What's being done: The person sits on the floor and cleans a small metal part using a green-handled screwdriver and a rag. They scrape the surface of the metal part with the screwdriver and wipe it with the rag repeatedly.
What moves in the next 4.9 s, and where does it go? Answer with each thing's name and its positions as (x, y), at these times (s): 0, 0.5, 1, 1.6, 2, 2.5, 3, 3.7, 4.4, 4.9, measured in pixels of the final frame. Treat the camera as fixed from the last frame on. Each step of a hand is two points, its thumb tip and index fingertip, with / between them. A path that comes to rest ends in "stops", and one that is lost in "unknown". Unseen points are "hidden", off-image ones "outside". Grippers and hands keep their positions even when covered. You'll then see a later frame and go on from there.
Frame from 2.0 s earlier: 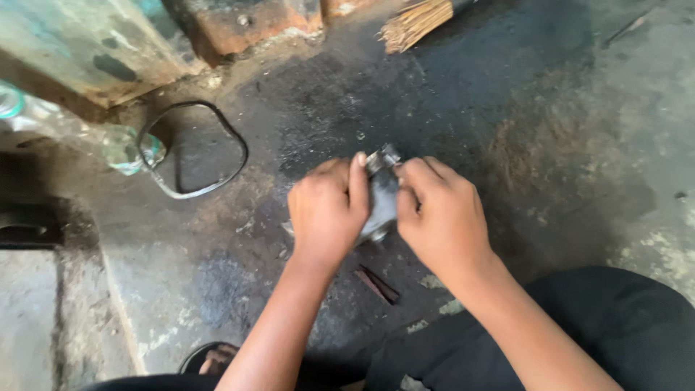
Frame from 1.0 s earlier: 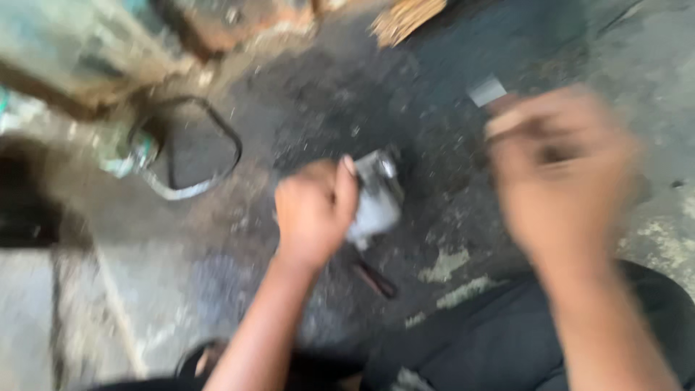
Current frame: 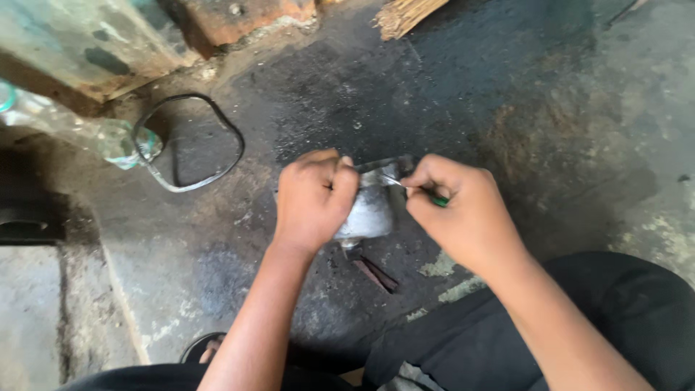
silver metal engine cover: (364, 207) (364, 204) (365, 204) (364, 200) (365, 203) (367, 202) (381, 217) (368, 199) stops
green-handled screwdriver: (428, 194) (454, 200) (453, 205) (456, 188) (448, 203) (440, 196) (423, 193) (462, 146) (493, 133) (445, 121)
left hand: (350, 166)/(337, 187) (346, 162)/(333, 185) (347, 161)/(333, 184) (342, 160)/(332, 183) (342, 163)/(332, 186) (345, 162)/(336, 186) (366, 178)/(354, 192) (345, 159)/(337, 183) stops
right hand: (405, 192)/(406, 186) (439, 201)/(438, 187) (433, 204)/(428, 191) (437, 185)/(431, 168) (425, 201)/(422, 191) (420, 192)/(415, 179) (406, 184)/(403, 177) (478, 176)/(462, 129) (491, 141)/(479, 119) (461, 103)/(461, 100)

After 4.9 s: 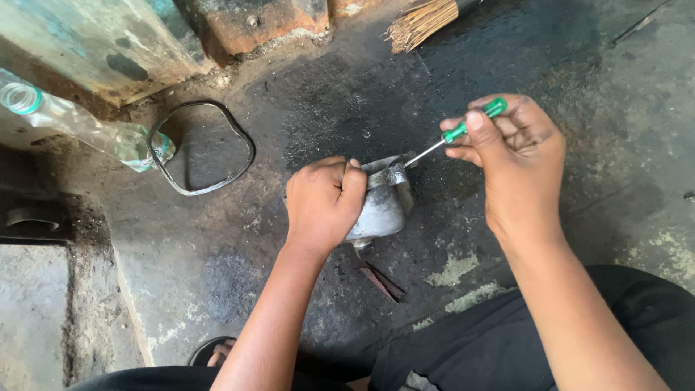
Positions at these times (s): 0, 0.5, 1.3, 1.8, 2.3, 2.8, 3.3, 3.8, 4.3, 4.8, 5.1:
green-handled screwdriver: (456, 131) (461, 126) (482, 121) (447, 149) (480, 115) (485, 121) (473, 125) (454, 131) (451, 133) (484, 108) (476, 123)
right hand: (472, 115)/(472, 112) (485, 111)/(480, 92) (501, 112)/(505, 107) (454, 126)/(457, 122) (494, 122)/(491, 115) (532, 72)/(487, 109) (503, 80)/(497, 119) (486, 73)/(475, 124) (504, 63)/(479, 123) (516, 53)/(495, 108) (505, 74)/(492, 117)

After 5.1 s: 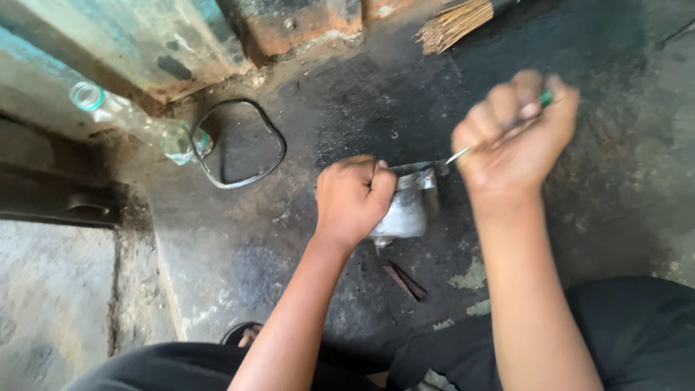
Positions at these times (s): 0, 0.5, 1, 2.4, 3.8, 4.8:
green-handled screwdriver: (504, 128) (510, 125) (647, 63) (499, 279) stops
folded dark maroon abrasive rag: (405, 280) (405, 280) (405, 280) (442, 178) (422, 144) (419, 158)
left hand: (383, 169)/(373, 189) (380, 168)/(371, 189) (387, 164)/(379, 183) (386, 162)/(374, 189) (384, 148)/(379, 183) (384, 145)/(379, 179)
right hand: (536, 79)/(521, 123) (555, 76)/(531, 131) (686, 30)/(645, 31) (441, 183)/(444, 176) (428, 152)/(432, 149) (427, 161)/(431, 158)

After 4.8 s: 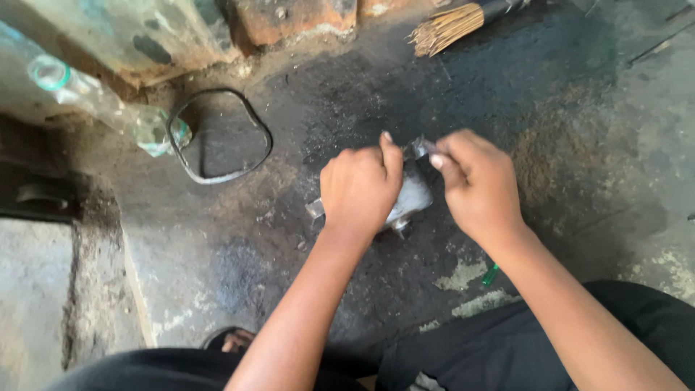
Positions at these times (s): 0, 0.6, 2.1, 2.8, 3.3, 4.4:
silver metal engine cover: (404, 191) (407, 192) (387, 217) (391, 217) (389, 209) (398, 207)
folded dark maroon abrasive rag: (430, 150) (421, 158) (463, 181) (462, 138) (456, 167) (470, 137)
left hand: (392, 135)/(382, 170) (387, 130)/(379, 165) (369, 144)/(350, 185) (375, 147)/(354, 185) (382, 139)/(361, 180) (370, 136)/(353, 178)
right hand: (435, 154)/(441, 151) (426, 160)/(432, 162) (455, 190)/(456, 186) (463, 172)/(453, 168) (457, 181)/(442, 166) (482, 157)/(474, 145)

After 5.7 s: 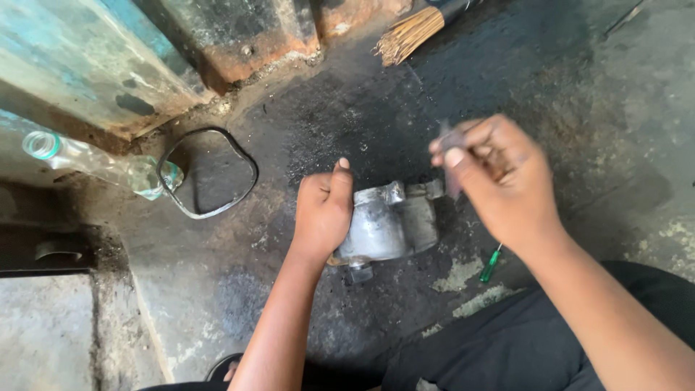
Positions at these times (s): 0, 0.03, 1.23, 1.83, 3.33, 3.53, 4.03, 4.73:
silver metal engine cover: (381, 225) (382, 225) (394, 225) (381, 213) (362, 195) (364, 195) (367, 202) (366, 208)
folded dark maroon abrasive rag: (451, 155) (446, 161) (414, 175) (405, 183) (390, 166) (391, 168) (413, 161) (411, 172)
left hand: (344, 163)/(337, 206) (346, 163)/(337, 206) (364, 163)/(363, 205) (349, 159)/(351, 195) (392, 184)/(374, 214) (391, 190)/(376, 216) (394, 199)/(376, 227) (422, 205)/(402, 235)
right hand: (449, 157)/(454, 155) (446, 159)/(453, 157) (427, 184)/(434, 184) (405, 173)/(413, 178) (398, 166)/(385, 162) (396, 168)/(387, 168) (413, 159)/(405, 163) (411, 163)/(426, 178)

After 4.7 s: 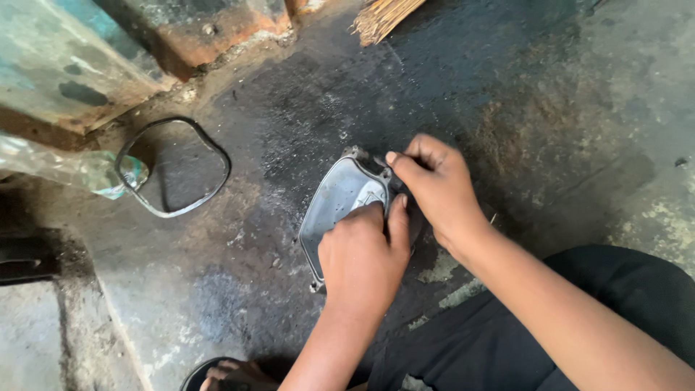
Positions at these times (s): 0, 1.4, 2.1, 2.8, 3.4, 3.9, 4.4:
silver metal engine cover: (344, 206) (356, 212) (347, 210) (343, 203) (346, 209) (333, 200) (359, 208)
folded dark maroon abrasive rag: (391, 165) (402, 157) (396, 159) (392, 154) (399, 159) (418, 170) (446, 135)
left hand: (403, 200)/(383, 233) (437, 222)/(417, 212) (411, 203)/(395, 208) (412, 197)/(395, 205) (419, 202)/(402, 209) (396, 186)/(380, 201) (349, 192)/(344, 197)
right hand: (391, 155)/(407, 171) (423, 169)/(405, 146) (414, 173)/(398, 154) (412, 169)/(397, 147) (418, 171)/(398, 156) (453, 173)/(432, 157) (462, 146)/(445, 131)

